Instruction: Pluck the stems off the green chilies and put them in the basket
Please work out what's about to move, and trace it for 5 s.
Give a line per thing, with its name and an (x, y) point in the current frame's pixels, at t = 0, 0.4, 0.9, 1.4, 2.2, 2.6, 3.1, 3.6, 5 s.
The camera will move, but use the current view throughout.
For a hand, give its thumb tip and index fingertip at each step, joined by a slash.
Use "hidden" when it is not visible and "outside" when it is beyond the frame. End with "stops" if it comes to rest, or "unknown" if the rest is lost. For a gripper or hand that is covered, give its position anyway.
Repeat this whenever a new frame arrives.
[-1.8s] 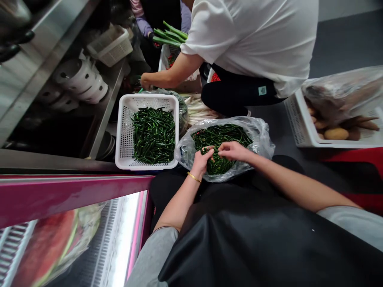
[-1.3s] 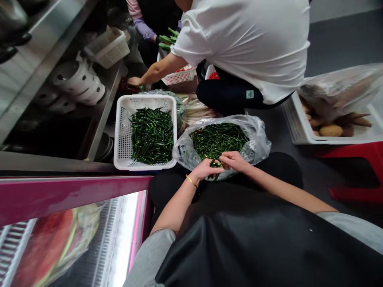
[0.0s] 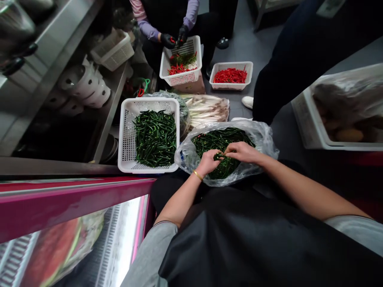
handful of green chilies: (218, 156) (203, 157) (207, 157) (212, 170) (211, 162) (207, 163) (200, 163) (202, 161) (200, 164)
left hand: (223, 160)/(224, 157) (207, 152)/(208, 150) (215, 160)/(211, 159) (219, 170)/(218, 167) (221, 166)/(218, 165) (216, 165)/(213, 163) (205, 155)/(204, 157) (207, 154)/(207, 153) (205, 156)/(203, 158)
right hand: (226, 154)/(226, 156) (213, 140)/(215, 139) (210, 156)/(216, 159) (215, 166)/(220, 168) (216, 157)/(223, 165) (215, 139)/(218, 148) (213, 161)/(220, 165) (216, 153)/(220, 155) (217, 144)/(218, 144)

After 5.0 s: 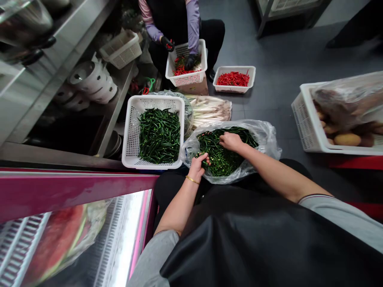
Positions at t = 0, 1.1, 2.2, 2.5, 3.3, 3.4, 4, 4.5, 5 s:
clear plastic bag of green chilies: (230, 151) (230, 151) (230, 151) (230, 151) (230, 151) (227, 152) (227, 148) (228, 144) (250, 142)
handful of green chilies: (203, 160) (211, 156) (187, 149) hidden hidden hidden hidden hidden hidden
left hand: (209, 153)/(206, 155) (219, 158)/(216, 152) (191, 142)/(188, 138) unknown
right hand: (220, 142)/(221, 142) (222, 161)/(225, 165) (226, 160)/(223, 159) (229, 155)/(226, 152) (246, 143)/(253, 128) (263, 151)/(268, 149) (268, 95)/(259, 96) (288, 100)/(273, 97) (307, 130)/(304, 121)

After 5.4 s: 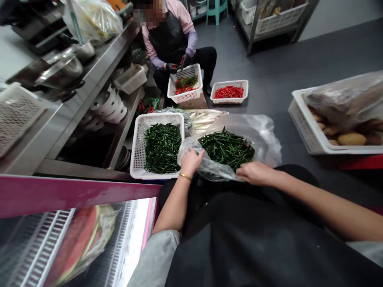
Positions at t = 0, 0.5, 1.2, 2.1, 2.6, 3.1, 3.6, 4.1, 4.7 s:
clear plastic bag of green chilies: (230, 149) (228, 151) (226, 158) stops
handful of green chilies: hidden hidden hidden (219, 165) (215, 174) (221, 163) (207, 167) (208, 173) (214, 157)
left hand: (205, 151)/(198, 151) (198, 160)/(200, 159) (218, 188)/(216, 188) (216, 159)/(219, 159) (221, 174)/(220, 169) (230, 167)/(226, 166) (213, 167)/(211, 169) (210, 168)/(212, 168) (222, 161)/(220, 156)
right hand: (237, 176)/(240, 178) (255, 137)/(255, 141) (245, 186)/(243, 185) (222, 165)/(224, 172) (229, 170)/(234, 169) (224, 152)/(228, 156) (222, 164)/(223, 165) (231, 161)/(226, 157) (220, 150)/(218, 151)

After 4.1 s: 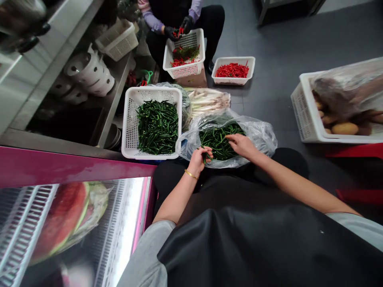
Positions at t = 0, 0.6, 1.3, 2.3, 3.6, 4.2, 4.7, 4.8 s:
handful of green chilies: (205, 155) (214, 139) (210, 156) (202, 155) (214, 151) (207, 149) (209, 148) (211, 147)
left hand: (208, 151)/(210, 150) (223, 143)/(220, 138) (217, 147)/(218, 150) (205, 151)/(207, 147) (215, 144)/(214, 147) (215, 147)/(213, 146) (218, 149)/(214, 152) (219, 150)/(214, 152)
right hand: (230, 144)/(225, 141) (221, 131)/(219, 133) (220, 157)/(223, 159) (219, 142)/(219, 143) (218, 145)/(220, 147) (225, 143)/(225, 143) (221, 146)/(219, 145) (218, 143)/(218, 145)

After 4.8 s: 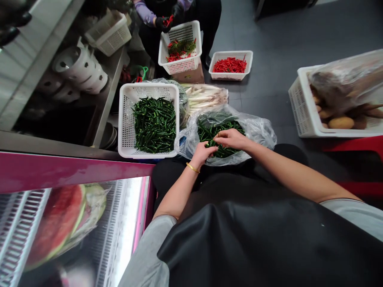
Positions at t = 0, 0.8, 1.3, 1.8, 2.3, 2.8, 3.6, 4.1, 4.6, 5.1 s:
handful of green chilies: (211, 144) (204, 141) (207, 142) (211, 144) (198, 140) (213, 136) (206, 137) (207, 138) (182, 135) (205, 134)
left hand: (219, 147)/(214, 149) (215, 142)/(211, 142) (212, 131)/(210, 135) (216, 150)/(212, 147) (207, 141)/(205, 142) (221, 145)/(218, 139) (213, 140)/(209, 135) (218, 139)/(212, 134) (190, 135)/(186, 127) (214, 140)/(210, 133)
right hand: (217, 140)/(217, 142) (213, 137)/(215, 139) (214, 145)/(218, 149) (217, 147)/(217, 146) (213, 146)/(215, 145) (213, 132)/(218, 139) (218, 144)/(223, 146) (215, 144)/(221, 149) (208, 146)/(208, 142) (211, 134)/(214, 134)

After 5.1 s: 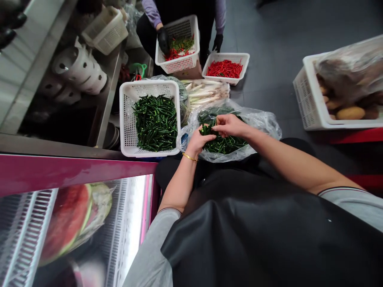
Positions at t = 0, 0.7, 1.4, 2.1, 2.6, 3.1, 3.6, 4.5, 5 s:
handful of green chilies: hidden hidden (217, 127) (214, 143) (209, 141) (203, 143) (217, 149) (204, 142) (203, 139)
left hand: (216, 136)/(211, 129) (150, 114)/(132, 104) (219, 127)/(219, 128) (219, 140)/(219, 138) (215, 132)/(215, 136) (204, 135)/(205, 139) (226, 146)/(222, 152) (210, 137)/(210, 143) (210, 135)/(210, 137)
right hand: (212, 129)/(216, 129) (220, 137)/(224, 133) (219, 122)/(220, 125) (218, 151)/(223, 157) (225, 134)/(228, 134) (216, 142)/(220, 142) (218, 143)/(221, 146) (212, 145)/(211, 145) (211, 132)/(213, 136)

